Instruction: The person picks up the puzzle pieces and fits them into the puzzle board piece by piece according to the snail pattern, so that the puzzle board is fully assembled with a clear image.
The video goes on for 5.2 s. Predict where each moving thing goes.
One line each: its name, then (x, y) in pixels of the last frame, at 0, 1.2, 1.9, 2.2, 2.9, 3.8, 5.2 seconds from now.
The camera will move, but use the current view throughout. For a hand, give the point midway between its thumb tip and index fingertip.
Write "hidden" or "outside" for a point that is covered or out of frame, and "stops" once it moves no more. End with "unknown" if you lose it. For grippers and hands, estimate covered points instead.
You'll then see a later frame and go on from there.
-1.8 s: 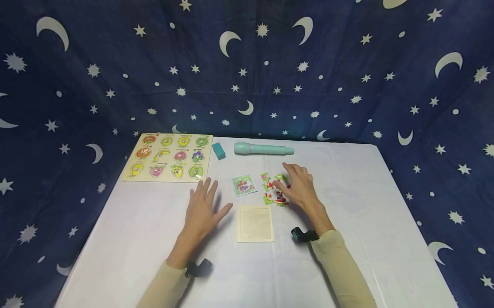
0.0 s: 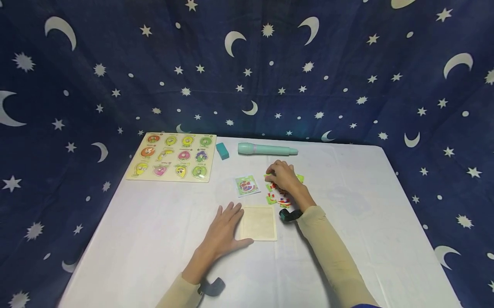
green and pink corner puzzle piece: (269, 177) (273, 178) (261, 204) (252, 213) stops
right hand: (267, 176) (271, 171) (263, 198) (254, 210) (251, 213) (263, 194) (288, 177)

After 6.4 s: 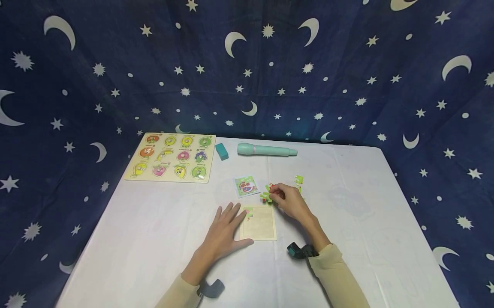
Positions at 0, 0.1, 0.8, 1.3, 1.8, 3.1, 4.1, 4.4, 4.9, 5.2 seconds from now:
green edge puzzle piece with white spots: (266, 198) (263, 201) (257, 213) stops
right hand: (272, 195) (270, 199) (261, 210) (258, 214) (258, 215) (277, 188) (302, 179) stops

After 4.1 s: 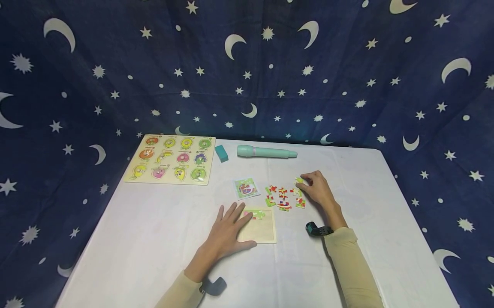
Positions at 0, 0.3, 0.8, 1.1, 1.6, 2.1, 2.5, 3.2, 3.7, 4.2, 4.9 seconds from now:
light green corner puzzle piece: (299, 181) (299, 181) (299, 181) (296, 183) (283, 197) (272, 207) (266, 212) stops
right hand: (302, 181) (302, 182) (305, 178) (301, 179) (286, 193) (276, 207) (270, 211) (267, 215) stops

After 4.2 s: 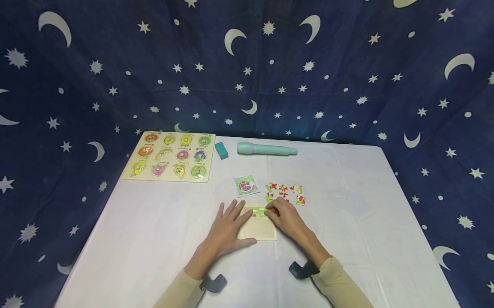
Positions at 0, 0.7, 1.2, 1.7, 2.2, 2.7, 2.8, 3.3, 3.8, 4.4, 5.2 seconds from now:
green edge puzzle piece with red tab: (272, 187) (272, 187) (272, 187) (272, 187) (271, 187) (272, 189) (272, 188) (268, 194) (259, 208) (249, 220) (249, 222)
right hand: (267, 212) (267, 212) (273, 195) (274, 184) (273, 185) (275, 186) (276, 186) (273, 192) (264, 206) (253, 218) (251, 222)

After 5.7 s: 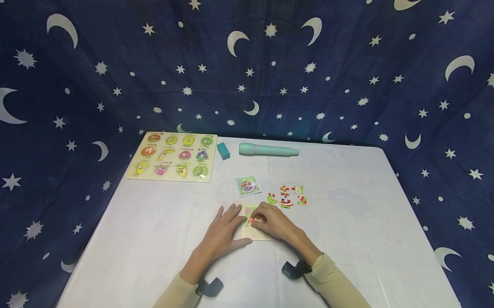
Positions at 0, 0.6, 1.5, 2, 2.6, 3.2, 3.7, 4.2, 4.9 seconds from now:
green corner puzzle piece with red patch: (272, 198) (272, 198) (272, 198) (272, 199) (273, 197) (264, 210) (254, 222) (250, 232) (250, 232)
right hand: (253, 223) (257, 215) (273, 196) (272, 197) (274, 194) (266, 204) (257, 218) (251, 227) (251, 228)

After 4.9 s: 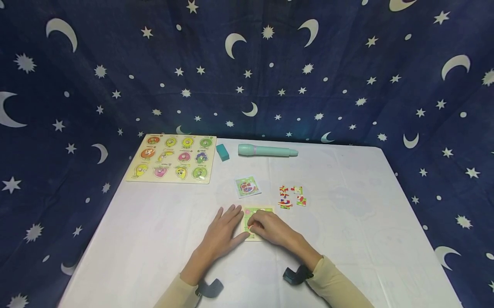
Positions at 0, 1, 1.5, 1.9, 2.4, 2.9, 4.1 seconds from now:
red and white striped puzzle piece: (285, 204) (285, 204) (285, 204) (285, 204) (284, 203) (285, 203) (272, 216)
right hand: (251, 229) (260, 216) (274, 204) (282, 202) (286, 204) (287, 204) (276, 216)

